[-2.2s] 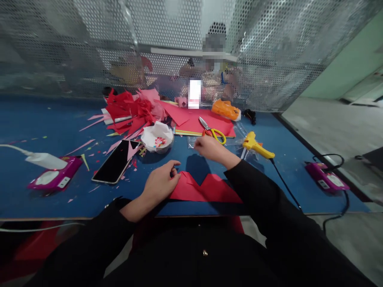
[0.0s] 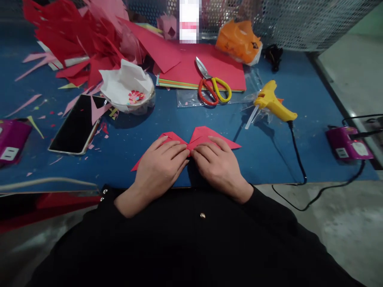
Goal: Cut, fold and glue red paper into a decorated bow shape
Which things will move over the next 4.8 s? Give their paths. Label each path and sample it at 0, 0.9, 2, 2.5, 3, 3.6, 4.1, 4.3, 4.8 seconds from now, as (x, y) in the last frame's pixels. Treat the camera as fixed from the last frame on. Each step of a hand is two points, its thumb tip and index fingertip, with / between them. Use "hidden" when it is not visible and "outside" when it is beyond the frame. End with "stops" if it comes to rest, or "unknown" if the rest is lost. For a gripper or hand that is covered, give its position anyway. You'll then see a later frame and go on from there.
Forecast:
left hand: (187, 158)/(191, 153) (184, 156)/(185, 157) (186, 154)/(187, 153) (190, 166)/(192, 156) (200, 173)/(197, 154) (204, 174)/(201, 153) stops
right hand: (196, 156)/(190, 155) (196, 151)/(195, 154) (196, 149)/(198, 154) (200, 148)/(204, 153) (203, 149)/(207, 153) (210, 147)/(214, 151) (219, 146)/(222, 150) (223, 145)/(227, 150) (229, 146)/(232, 149)

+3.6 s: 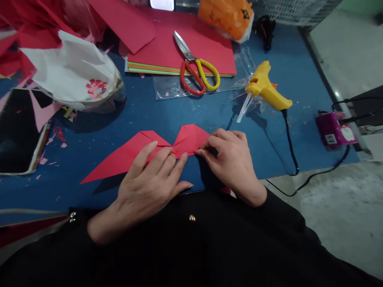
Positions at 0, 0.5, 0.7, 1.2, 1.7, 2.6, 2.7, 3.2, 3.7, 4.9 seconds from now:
left hand: (193, 180)/(188, 156) (192, 180)/(187, 156) (191, 179)/(187, 156) (191, 178)/(188, 155) (189, 177)/(187, 154) (189, 177)/(187, 155) (189, 177)/(186, 155) (188, 178)/(189, 156) (188, 177)/(189, 156) (159, 160)/(162, 163)
right hand: (199, 147)/(203, 151) (208, 145)/(212, 149) (213, 143)/(217, 148) (219, 143)/(223, 147) (222, 143)/(225, 146) (240, 154)/(241, 140) (211, 173)/(205, 155) (184, 186)/(192, 155) (206, 169)/(220, 143) (177, 184)/(172, 161)

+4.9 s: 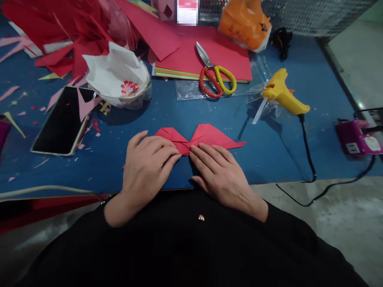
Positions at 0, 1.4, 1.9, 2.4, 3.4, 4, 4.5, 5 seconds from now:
left hand: (178, 152)/(179, 155) (165, 151)/(162, 155) (162, 150)/(156, 156) (160, 151)/(151, 157) (147, 151)/(143, 158) (145, 151)/(142, 159) (146, 152)/(140, 160) (140, 151)/(133, 160)
right hand: (192, 177)/(188, 155) (185, 177)/(180, 156) (180, 181)/(175, 156) (182, 179)/(179, 155) (170, 183)/(163, 155) (169, 180)/(162, 157) (166, 182)/(158, 156) (165, 181)/(158, 156)

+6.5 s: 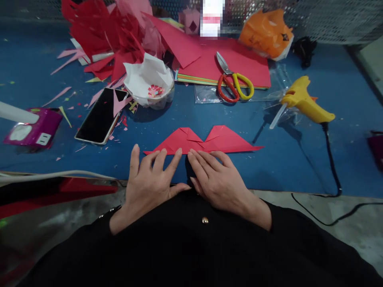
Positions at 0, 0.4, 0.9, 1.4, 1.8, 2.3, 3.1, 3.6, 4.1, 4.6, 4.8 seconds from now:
left hand: (192, 186)/(182, 151) (187, 181)/(179, 150) (166, 178)/(161, 152) (192, 179)/(194, 153) (200, 185)/(198, 153) (209, 184)/(202, 151) (208, 182)/(206, 149) (194, 159)/(198, 152) (196, 152)/(197, 152) (199, 149)/(195, 153) (198, 148)/(193, 152)
right hand: (191, 177)/(188, 155) (193, 176)/(189, 155) (194, 175)/(189, 155) (197, 175)/(191, 154) (206, 173)/(203, 154) (210, 173)/(206, 154) (260, 161)/(264, 144) (214, 150)/(208, 153) (212, 149)/(208, 153) stops

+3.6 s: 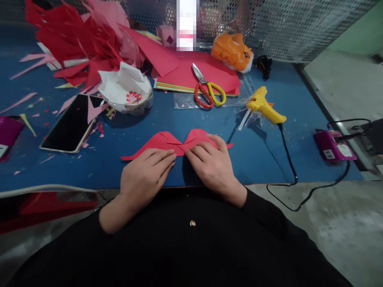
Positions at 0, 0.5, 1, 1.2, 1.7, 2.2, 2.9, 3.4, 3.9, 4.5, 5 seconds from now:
left hand: (173, 162)/(177, 155) (175, 156)/(176, 156) (177, 153)/(174, 157) (177, 152)/(173, 156) (178, 155)/(182, 152) (188, 168)/(186, 152) (193, 172)/(189, 152) (200, 175)/(193, 149) (203, 178)/(197, 148) (202, 176)/(197, 148) (200, 174)/(198, 149)
right hand: (191, 153)/(187, 156) (190, 152)/(188, 156) (188, 150)/(188, 154) (188, 150)/(189, 155) (188, 149)/(189, 153) (195, 147)/(197, 151) (203, 146)/(203, 149) (207, 144)/(208, 148) (213, 143)/(214, 147) (220, 142)/(224, 146) (240, 147)/(236, 140)

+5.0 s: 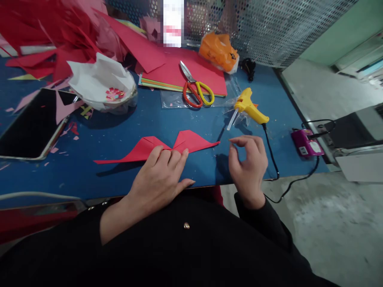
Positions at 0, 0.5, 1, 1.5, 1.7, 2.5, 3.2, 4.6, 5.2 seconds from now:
folded red paper bow piece: (173, 149) (172, 150) (172, 151) (171, 152) (172, 152) (172, 152) (170, 153) (168, 154) (166, 155)
left hand: (191, 176)/(188, 150) (184, 177)/(181, 157) (172, 173)/(174, 157) (156, 156)/(155, 162) (156, 156)/(155, 162) (146, 156)/(143, 163) (128, 160)/(126, 167) (121, 163)/(119, 169) (112, 165)/(111, 171)
right hand: (229, 147)/(225, 140) (189, 176)/(191, 148) (177, 177)/(172, 153) (171, 180)/(170, 156) (170, 181)/(169, 156) (167, 183)/(164, 157) (162, 185)/(158, 158) (153, 185)/(143, 163) (147, 188)/(138, 165)

